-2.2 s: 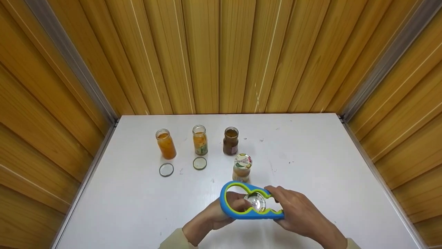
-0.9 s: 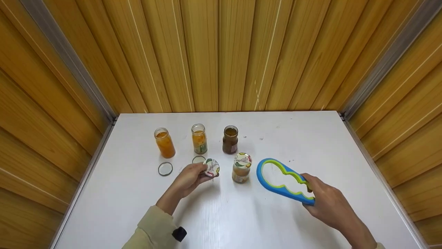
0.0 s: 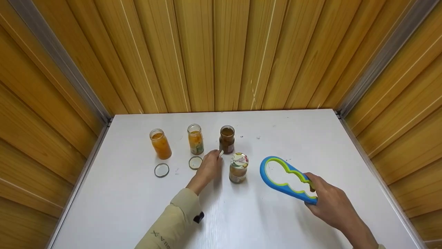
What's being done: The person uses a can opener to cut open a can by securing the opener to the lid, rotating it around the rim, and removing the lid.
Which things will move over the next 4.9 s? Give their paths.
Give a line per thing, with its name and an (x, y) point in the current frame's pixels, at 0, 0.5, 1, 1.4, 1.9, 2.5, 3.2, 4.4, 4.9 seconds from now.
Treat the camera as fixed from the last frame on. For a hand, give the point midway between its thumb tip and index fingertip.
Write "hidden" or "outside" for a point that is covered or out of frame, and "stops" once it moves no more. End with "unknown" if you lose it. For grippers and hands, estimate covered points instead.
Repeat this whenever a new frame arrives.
blue and green jar opener: (289, 181) (292, 182) (294, 183) (297, 182) (297, 180) (301, 177) (283, 178) (247, 193) (245, 199)
short glass jar of yellow food: (238, 172) (238, 172) (238, 172) (238, 172) (239, 171) (241, 176) (244, 189) (246, 208) (247, 213)
white patterned jar lid: (239, 160) (239, 160) (239, 160) (239, 160) (239, 160) (242, 165) (245, 179) (248, 197) (249, 201)
left hand: (225, 157) (228, 162) (230, 163) (229, 161) (241, 168) (249, 172) (252, 186) (257, 206) (258, 208)
right hand: (309, 191) (312, 192) (315, 194) (317, 195) (318, 191) (321, 190) (303, 189) (267, 200) (266, 207)

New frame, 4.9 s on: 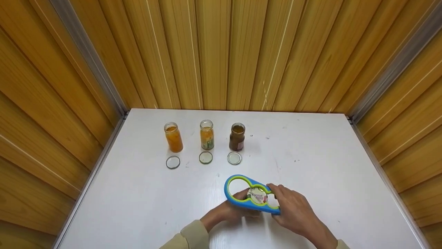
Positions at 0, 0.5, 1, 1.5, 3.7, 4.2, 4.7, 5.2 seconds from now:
blue and green jar opener: (253, 194) (253, 193) (254, 192) (255, 191) (260, 211) (286, 195) (304, 187) (311, 186)
short glass jar of yellow food: (254, 207) (256, 205) (256, 202) (257, 202) (262, 220) (263, 208) (265, 175) (266, 150)
white patterned jar lid: (257, 196) (258, 195) (259, 194) (259, 194) (265, 210) (291, 196) (308, 190) (315, 189)
left hand: (265, 203) (266, 201) (262, 200) (264, 199) (264, 225) (271, 213) (273, 180) (272, 154)
right hand: (273, 203) (274, 204) (274, 207) (276, 209) (283, 212) (306, 201) (325, 198) (331, 197)

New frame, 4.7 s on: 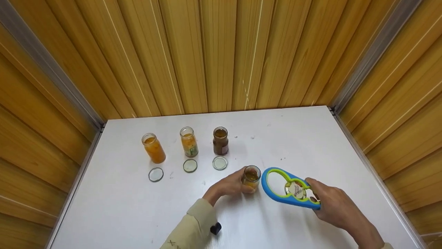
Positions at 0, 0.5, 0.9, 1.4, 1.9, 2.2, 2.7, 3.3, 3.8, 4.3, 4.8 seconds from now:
blue and green jar opener: (291, 188) (297, 186) (299, 185) (303, 185) (305, 185) (304, 184) (299, 182) (293, 181) (284, 182) (274, 185) (266, 189)
short glass jar of yellow food: (251, 180) (251, 153) (250, 141) (251, 138) (250, 138) (249, 139) (248, 142) stops
white patterned jar lid: (296, 190) (302, 188) (304, 187) (308, 186) (310, 187) (309, 185) (304, 184) (298, 182) (289, 183) (279, 186) (271, 191)
left hand: (260, 182) (257, 155) (254, 143) (255, 142) (254, 144) (251, 145) (246, 151) (246, 159) (253, 171) (258, 182) (263, 187)
right hand: (312, 197) (318, 196) (320, 196) (323, 195) (325, 196) (324, 195) (320, 193) (313, 190) (303, 191) (294, 193) (286, 196)

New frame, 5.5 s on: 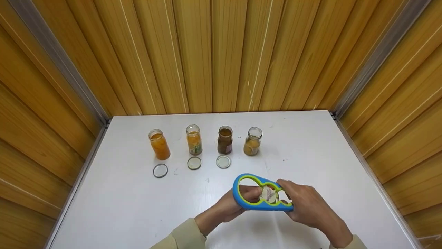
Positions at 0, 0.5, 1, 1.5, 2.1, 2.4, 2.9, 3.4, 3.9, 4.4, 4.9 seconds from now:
blue and green jar opener: (262, 194) (260, 197) (259, 198) (259, 197) (271, 189) (281, 184) (296, 181) (304, 180) (307, 181) stops
white patterned jar lid: (269, 194) (266, 197) (265, 199) (263, 199) (249, 196) (242, 185) (244, 166) (256, 159) (260, 161) hidden hidden
left hand: (270, 191) (270, 195) (269, 198) (267, 199) (255, 197) (248, 186) (251, 170) (257, 165) (261, 165) (260, 165) (259, 168)
right hand: (281, 199) (278, 201) (277, 202) (277, 201) (289, 197) (301, 192) (315, 191) (324, 191) (327, 194) stops

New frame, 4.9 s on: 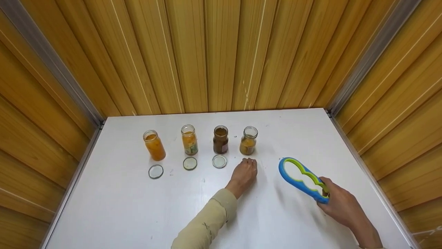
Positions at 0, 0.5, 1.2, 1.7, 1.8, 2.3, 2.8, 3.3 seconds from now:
blue and green jar opener: (304, 180) (306, 181) (311, 175) (317, 166) (315, 166) (305, 165) (300, 167) hidden
left hand: (255, 167) (254, 168) (246, 164) (223, 166) (217, 169) (186, 177) (162, 180) unknown
right hand: (323, 193) (324, 194) (325, 190) (329, 182) (326, 182) (317, 179) (314, 181) unknown

